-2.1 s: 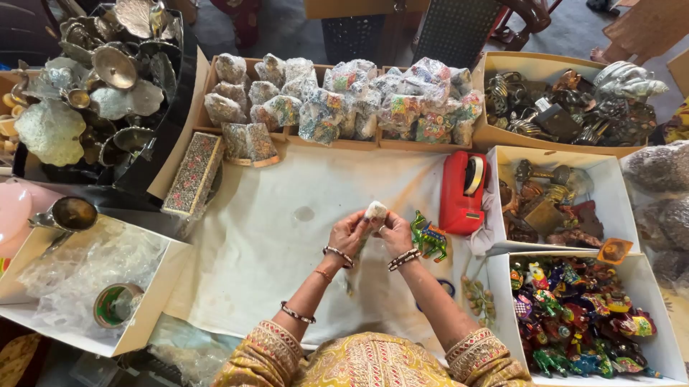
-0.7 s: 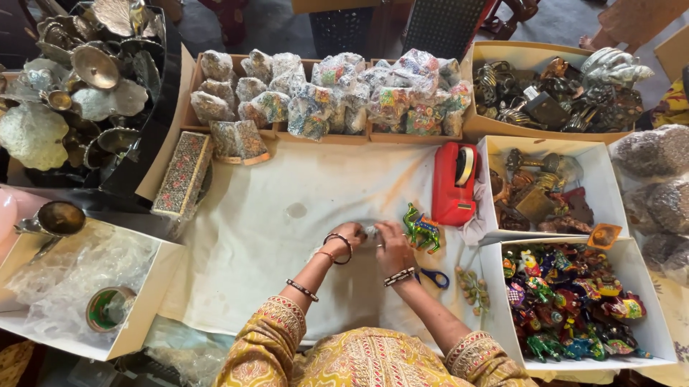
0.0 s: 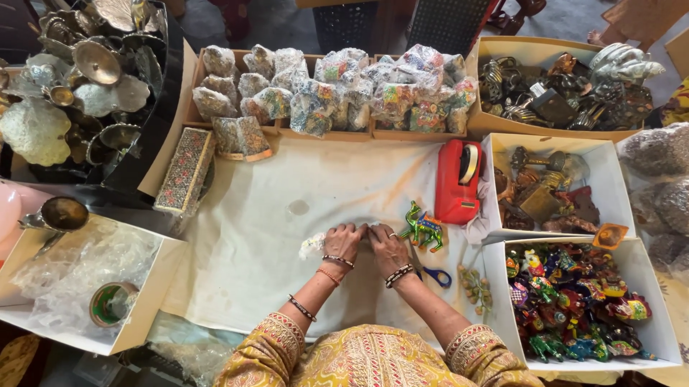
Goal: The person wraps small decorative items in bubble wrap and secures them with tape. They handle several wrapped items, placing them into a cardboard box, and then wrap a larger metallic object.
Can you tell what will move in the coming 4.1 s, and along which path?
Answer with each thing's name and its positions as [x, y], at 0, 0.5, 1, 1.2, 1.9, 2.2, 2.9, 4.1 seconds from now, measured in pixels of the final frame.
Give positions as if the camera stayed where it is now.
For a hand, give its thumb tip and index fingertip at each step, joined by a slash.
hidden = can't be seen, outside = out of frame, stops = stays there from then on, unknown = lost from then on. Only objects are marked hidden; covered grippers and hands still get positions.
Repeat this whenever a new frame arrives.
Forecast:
right hand: [377, 245]/[368, 230] [377, 247]/[369, 230] [418, 221]/[416, 214] [473, 195]/[473, 191] [474, 190]/[479, 194] [469, 213]/[467, 217] [414, 223]/[412, 222] [377, 245]/[388, 228]

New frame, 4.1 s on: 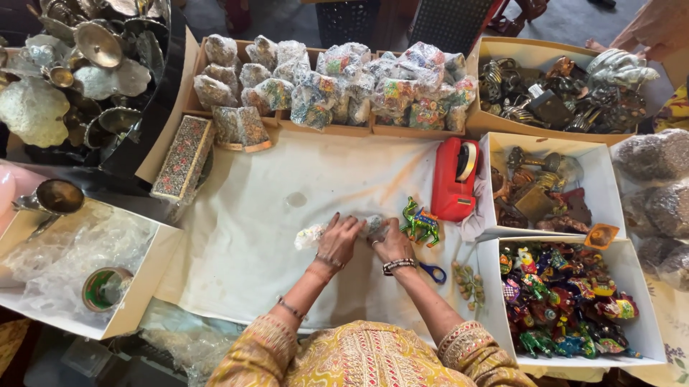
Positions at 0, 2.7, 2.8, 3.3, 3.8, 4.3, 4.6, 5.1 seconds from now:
long bubble-wrapped figurine: [340, 231] [340, 234] [339, 235] [343, 231] [339, 227] [344, 229] [357, 228] [361, 232]
left hand: [353, 235]/[364, 220] outside [249, 357]/[243, 363] [324, 246]/[321, 227] [340, 238]/[332, 233] [352, 239]/[335, 235] [355, 242]/[346, 235] [362, 242]/[366, 235]
right hand: [373, 240]/[384, 223] [374, 242]/[379, 224] [373, 243]/[378, 225] [377, 242]/[382, 223] [341, 239]/[354, 211] [349, 233]/[351, 230] [358, 232]/[362, 225] [366, 231]/[366, 225]

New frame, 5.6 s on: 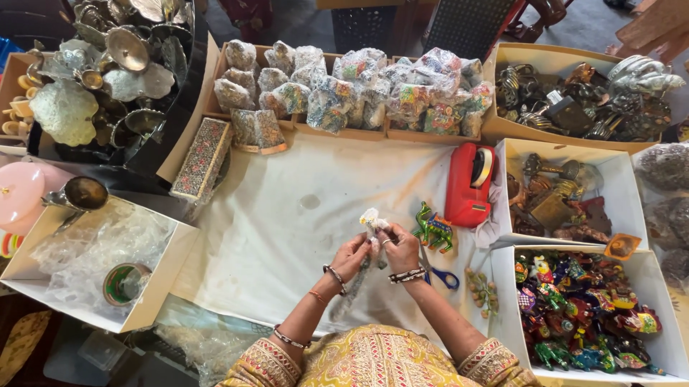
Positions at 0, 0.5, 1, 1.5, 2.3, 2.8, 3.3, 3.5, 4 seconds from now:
long bubble-wrapped figurine: [363, 263] [358, 273] [360, 273] [360, 272] [351, 274] [357, 274] stops
left hand: [369, 240]/[375, 232] [373, 245]/[376, 233] [371, 243]/[371, 232] [373, 243]/[371, 232] [363, 240]/[373, 236] [356, 234]/[356, 231] stops
right hand: [380, 231]/[381, 224] [379, 235]/[379, 229] [377, 244]/[374, 231] [373, 234]/[375, 232] [374, 232]/[373, 231] [370, 240]/[366, 232] [375, 232]/[366, 232] [375, 231]/[368, 233] [370, 230]/[370, 226]

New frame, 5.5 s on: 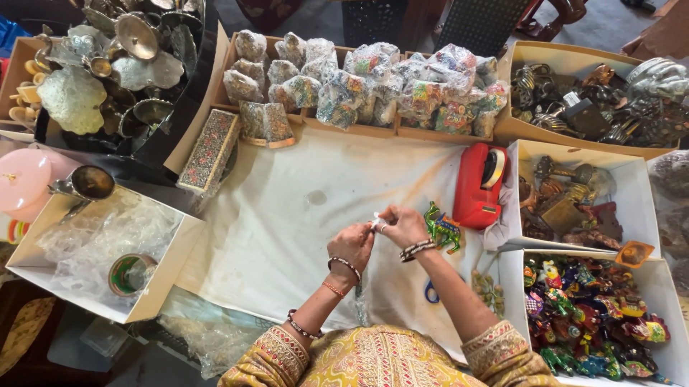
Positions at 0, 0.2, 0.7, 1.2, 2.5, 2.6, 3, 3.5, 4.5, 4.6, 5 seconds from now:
long bubble-wrapped figurine: [363, 269] [363, 269] [363, 269] [357, 264] [356, 226] [356, 224] [355, 223] [375, 224] [374, 238] [372, 240] [368, 233]
left hand: [371, 233]/[371, 227] [374, 234]/[374, 229] [383, 240]/[383, 234] [366, 232]/[366, 226] [352, 224]/[349, 219] [341, 219]/[340, 214] [336, 218]/[333, 212] [322, 227]/[310, 206] [335, 225]/[337, 214] [332, 224]/[334, 219] [325, 225]/[326, 214]
right hand: [376, 224]/[383, 215] [379, 224]/[386, 220] [392, 228]/[397, 229] [402, 210]/[394, 219] [374, 258]/[383, 236] [389, 243]/[401, 223] [403, 232]/[398, 227] [421, 237]/[418, 231] [414, 242]/[409, 242] [414, 243]/[410, 242] [408, 234]/[406, 234]

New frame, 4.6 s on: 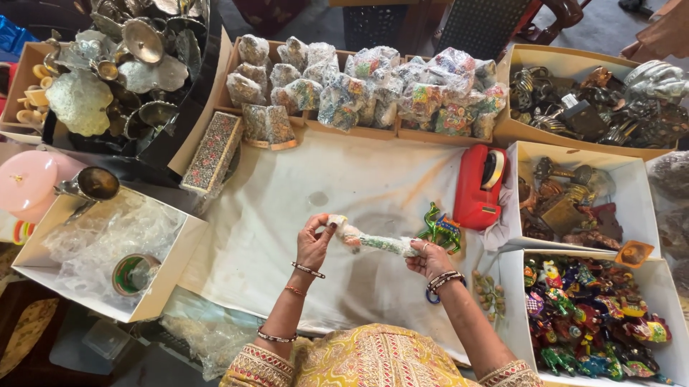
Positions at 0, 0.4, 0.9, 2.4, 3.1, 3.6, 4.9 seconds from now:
long bubble-wrapped figurine: [374, 240] [369, 232] [364, 225] [365, 226] [368, 241] [355, 230] [359, 248]
left hand: [334, 223]/[336, 218] [327, 224]/[327, 213] [324, 226]/[324, 218] [339, 231]/[341, 219] [369, 233]/[365, 230] [332, 209]/[337, 203] [379, 256]/[379, 248]
right hand: [416, 242]/[411, 241] [409, 234]/[407, 234] [408, 228]/[408, 224] [407, 239]/[406, 234] [376, 229]/[374, 213] [406, 229]/[404, 221] [393, 247]/[387, 243]

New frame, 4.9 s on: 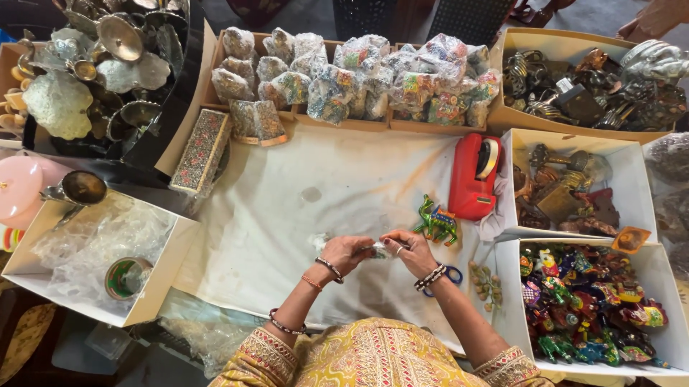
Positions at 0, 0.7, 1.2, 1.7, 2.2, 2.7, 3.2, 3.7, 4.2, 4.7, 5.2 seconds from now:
long bubble-wrapped figurine: [353, 246] [351, 245] [347, 245] [345, 242] [344, 240] [345, 241] [352, 247] [366, 237] [367, 228] stops
left hand: [373, 254]/[373, 245] [381, 246]/[379, 245] [380, 248]/[371, 250] [379, 241]/[373, 242] [378, 240]/[377, 235] [379, 240]/[377, 238] [374, 241]/[373, 239] [328, 204]/[334, 198] [317, 225]/[323, 232] [332, 225]/[335, 220] [339, 229]/[341, 216]
right hand: [387, 243]/[381, 240] [387, 239]/[386, 238] [394, 234]/[391, 228] [390, 243]/[385, 239] [394, 254]/[383, 242] [394, 258]/[384, 244] [402, 234]/[399, 226] [405, 230]/[400, 227] [418, 227]/[413, 223] [420, 234]/[414, 221] [391, 241]/[397, 223]

